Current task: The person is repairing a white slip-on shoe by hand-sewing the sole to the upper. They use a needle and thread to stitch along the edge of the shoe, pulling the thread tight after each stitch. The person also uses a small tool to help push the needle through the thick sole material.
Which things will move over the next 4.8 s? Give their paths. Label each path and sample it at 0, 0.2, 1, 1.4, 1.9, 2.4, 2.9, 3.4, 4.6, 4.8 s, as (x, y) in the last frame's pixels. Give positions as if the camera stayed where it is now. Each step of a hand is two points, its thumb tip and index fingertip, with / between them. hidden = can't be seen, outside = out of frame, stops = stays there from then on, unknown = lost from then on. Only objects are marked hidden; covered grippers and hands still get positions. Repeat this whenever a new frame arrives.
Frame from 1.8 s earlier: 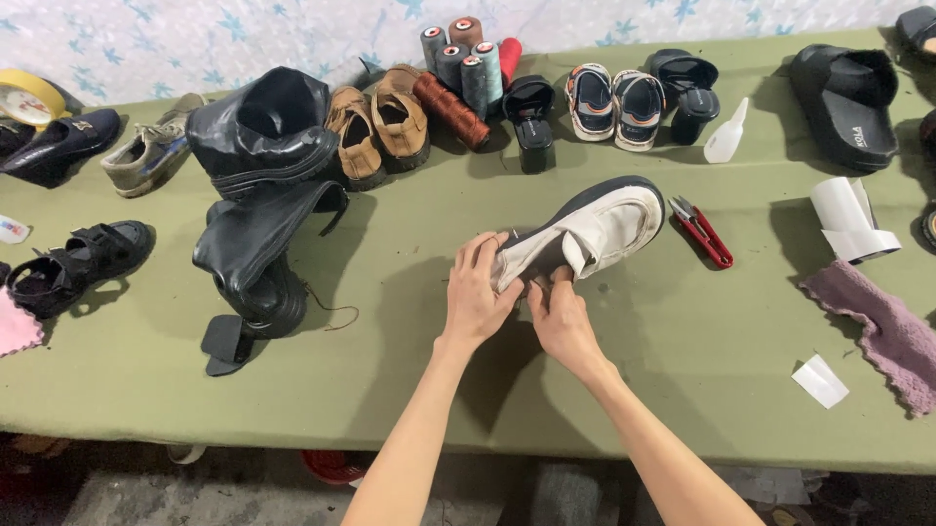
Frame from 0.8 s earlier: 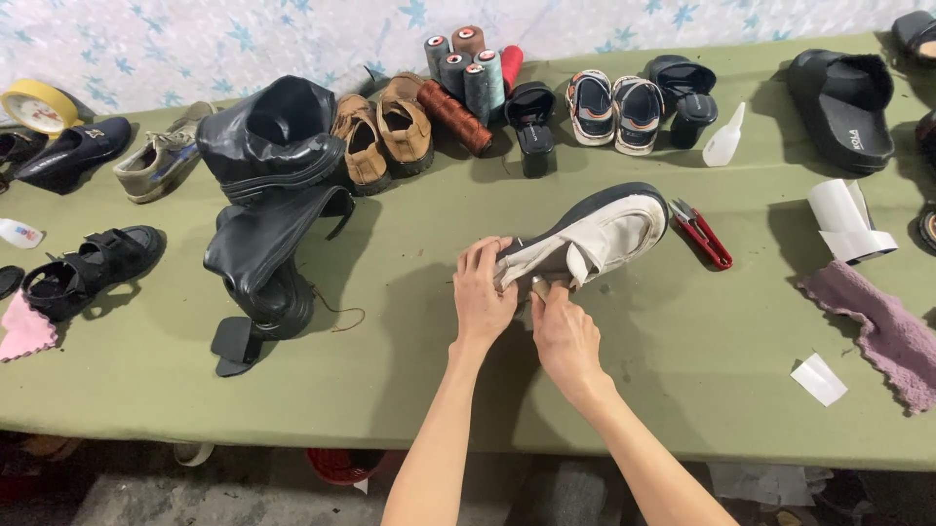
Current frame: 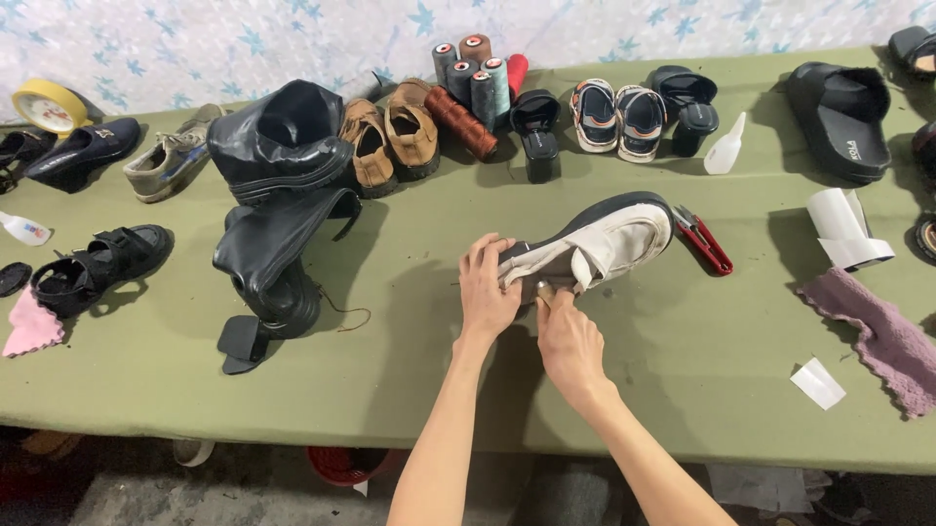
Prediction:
white slip-on shoe with black sole: (588, 247) (590, 247) (587, 248) (603, 251) (560, 225) (568, 229) (568, 225) stops
wooden-handled awl: (544, 292) (542, 292) (543, 300) (557, 301) (578, 328) (584, 327) (581, 318) (638, 308) (733, 296) (733, 296)
left hand: (515, 284)/(510, 247) (515, 281)/(511, 246) (515, 282)/(509, 247) (528, 279)/(520, 243) (510, 251)/(488, 236) (523, 249)/(503, 239) (534, 268)/(536, 251) (540, 260)/(536, 262) (513, 228)/(535, 219) (525, 242)/(542, 226)
right hand: (541, 300)/(556, 321) (546, 290)/(537, 313) (541, 304)/(535, 326) (554, 311)/(562, 329) (576, 334)/(566, 354) (585, 334)/(606, 361) (580, 326)/(581, 337) (629, 317)/(642, 317) (549, 244)/(551, 244) (545, 238)/(542, 237)

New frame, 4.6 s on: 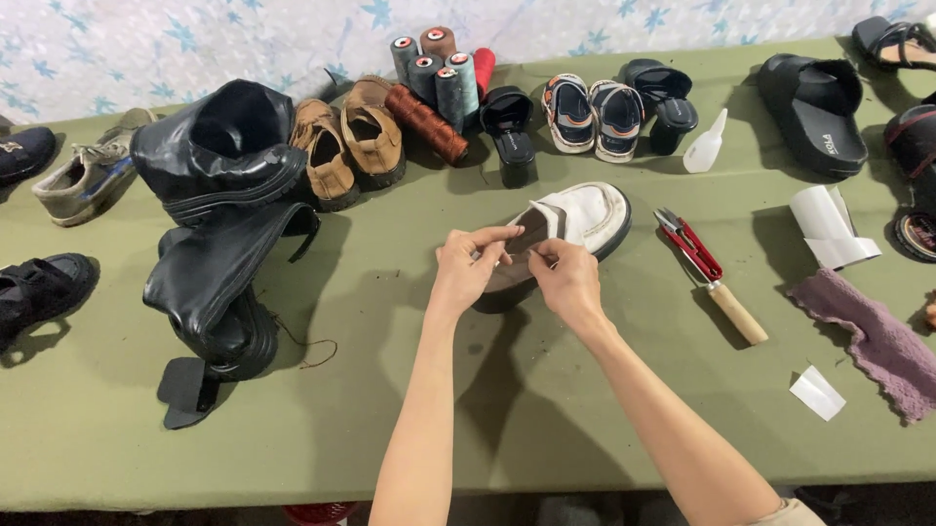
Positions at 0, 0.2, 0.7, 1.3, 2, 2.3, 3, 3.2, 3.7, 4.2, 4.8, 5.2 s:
white slip-on shoe with black sole: (559, 238) (559, 235) (561, 236) (556, 239) (545, 239) (553, 235) (594, 280) (596, 285) (582, 291) (583, 286) (591, 287) (579, 284)
brown sewing thread: (519, 251) (518, 247) (518, 247) (509, 244) (508, 257) hidden hidden hidden hidden hidden hidden (549, 261)
left hand: (496, 246)/(520, 235) (509, 259)/(527, 241) (508, 242)/(512, 249) (492, 228)/(506, 246) (498, 236)/(494, 224) (511, 282)/(489, 259) (498, 311)/(505, 296) (515, 273)/(523, 257) (534, 264)/(533, 281) (539, 293)/(537, 296) (544, 293)/(547, 297) (489, 207)/(502, 214)
right hand: (534, 257)/(536, 257) (529, 252)/(525, 250) (536, 231)/(527, 246) (538, 276)/(524, 232) (535, 248)/(529, 264) (546, 243)/(528, 262) (608, 319)/(590, 318) (607, 323)/(592, 318) (602, 329)/(586, 326) (595, 322)/(587, 332) (593, 318)/(585, 329) (599, 321)/(582, 318)

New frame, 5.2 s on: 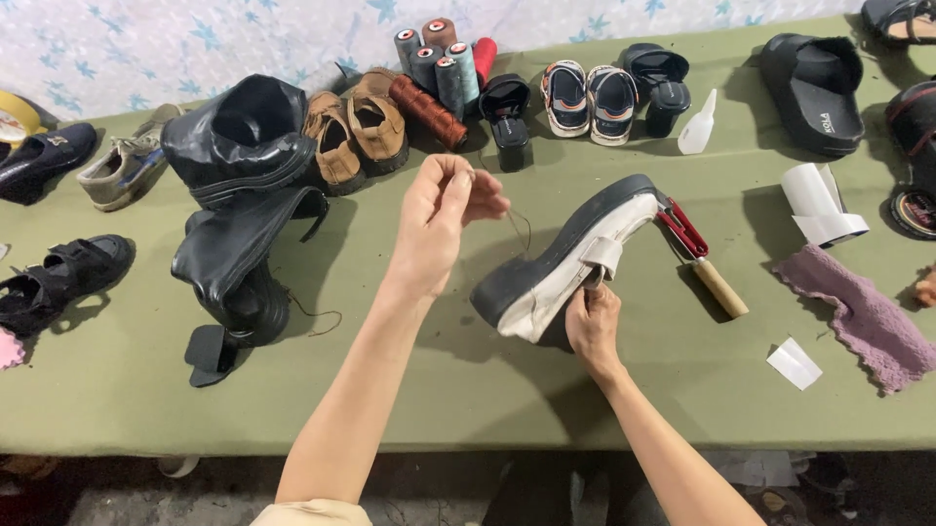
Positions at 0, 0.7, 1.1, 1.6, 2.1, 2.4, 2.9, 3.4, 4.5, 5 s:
white slip-on shoe with black sole: (570, 260) (565, 256) (565, 253) (571, 253) (575, 252) (571, 253) (574, 250) (575, 255) (538, 220) (540, 222)
brown sewing thread: (524, 228) (450, 268) (426, 263) (397, 257) stops
left hand: (462, 175)/(473, 181) (432, 222)/(442, 224) (392, 242)/(394, 218) (514, 265)/(509, 266) (508, 283)/(513, 281) (502, 284)/(515, 281) (509, 305)/(517, 279) (543, 337)/(520, 282) (480, 252)/(477, 236) (478, 254)/(479, 237)
right hand: (589, 295)/(573, 293) (584, 287)/(574, 305) (578, 286)/(574, 307) (576, 289)/(571, 302) (579, 291)/(574, 304) (584, 284)/(574, 292) (587, 285)/(579, 282) (591, 286)/(578, 284) (571, 285)/(558, 277) (554, 251)/(544, 226)

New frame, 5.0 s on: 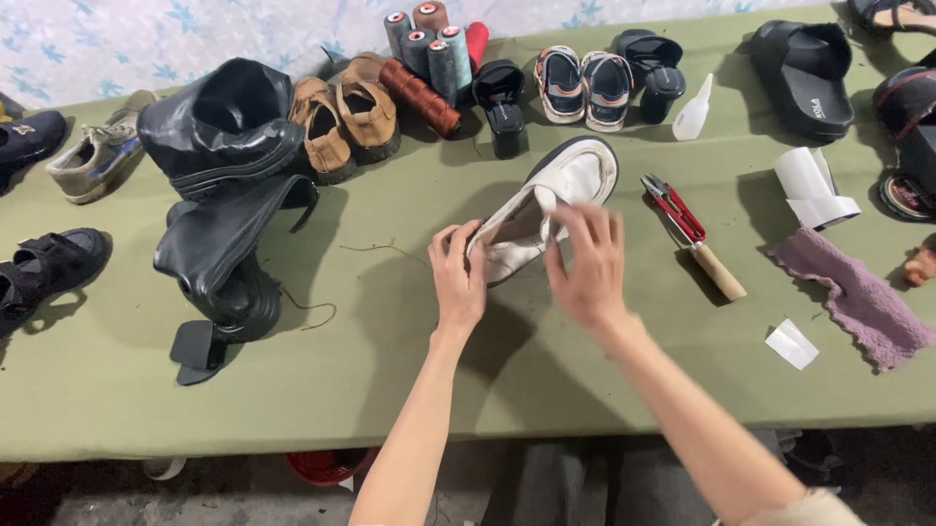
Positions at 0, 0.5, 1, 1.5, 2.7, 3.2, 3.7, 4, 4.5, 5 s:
white slip-on shoe with black sole: (541, 210) (534, 216) (534, 221) (536, 221) (547, 218) (570, 240) (581, 262) (581, 264) (576, 255) (575, 249)
brown sewing thread: (392, 247) (392, 247) (379, 244) (389, 245) (394, 241) (397, 243) (417, 267) stops
left hand: (479, 244)/(478, 227) (469, 234)/(479, 220) (464, 230)/(472, 229) (468, 207)/(473, 213) (461, 196)/(470, 202) (495, 266)/(504, 260) (535, 327)/(536, 318) (536, 333)/(536, 325) (525, 329)/(520, 326) (523, 328)/(520, 325)
right hand: (557, 240)/(548, 214) (530, 237)/(529, 219) (534, 229)/(534, 229) (537, 233)/(538, 233) (545, 246)/(546, 248) (566, 291)/(574, 293) (577, 317)/(581, 309) (576, 312)/(581, 311) (575, 297)/(580, 310) (552, 266)/(565, 299)

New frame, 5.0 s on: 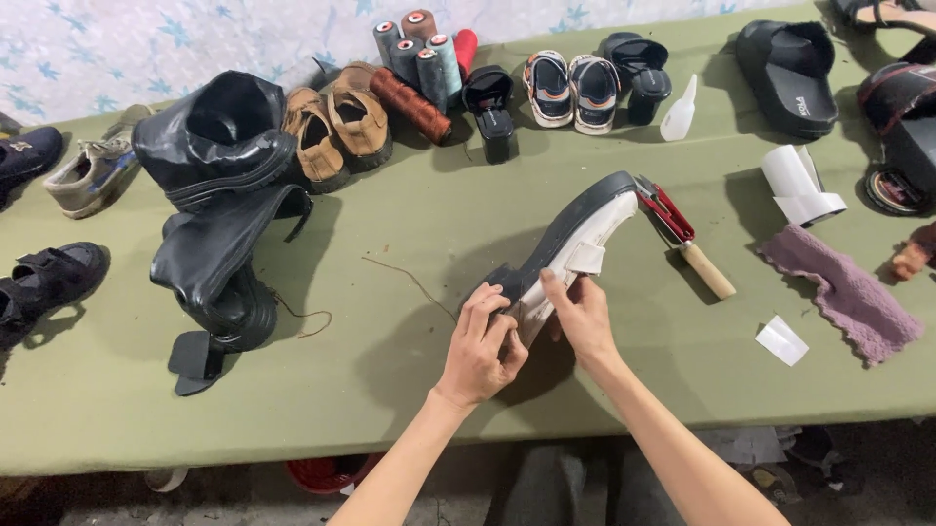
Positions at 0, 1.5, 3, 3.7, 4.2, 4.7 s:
brown sewing thread: (409, 275) (407, 271) (367, 296) stops
left hand: (513, 330)/(511, 328) (449, 292)/(458, 292) (489, 267)/(485, 245) (493, 255)/(494, 254) (480, 263)/(496, 259) (473, 273)/(489, 257)
right hand: (542, 269)/(555, 301) (556, 251)/(566, 240) (542, 255)/(531, 263) (537, 262)/(540, 253) (540, 254)/(527, 269) (540, 252)/(523, 275)

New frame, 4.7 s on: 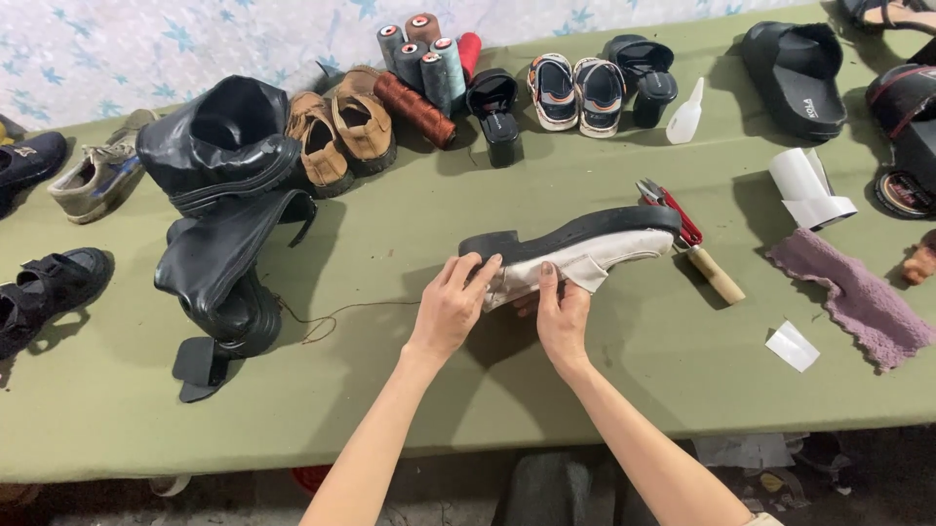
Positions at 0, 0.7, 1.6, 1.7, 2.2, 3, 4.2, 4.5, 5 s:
white slip-on shoe with black sole: (570, 254) (572, 251) (570, 264) (569, 266) (572, 268) (555, 219) (544, 230) stops
wooden-handled awl: (705, 264) (705, 264) (696, 259) (695, 258) (701, 259) (587, 279) (547, 261) (513, 270) (500, 233)
left hand: (478, 279)/(495, 262) (498, 296)/(499, 253) (506, 299)/(501, 269) (505, 300)/(506, 278) (503, 299)/(507, 279) (481, 220)/(484, 224) (464, 229)/(475, 244) (472, 234)/(480, 242) (475, 234)/(480, 239)
right hand: (547, 258)/(530, 281) (554, 263)/(534, 283) (673, 245)/(669, 254) (689, 250)/(694, 259) (703, 278)/(723, 265) (590, 305)/(581, 268) (555, 277)/(550, 254) (524, 291)/(519, 259) (502, 267)/(481, 223)

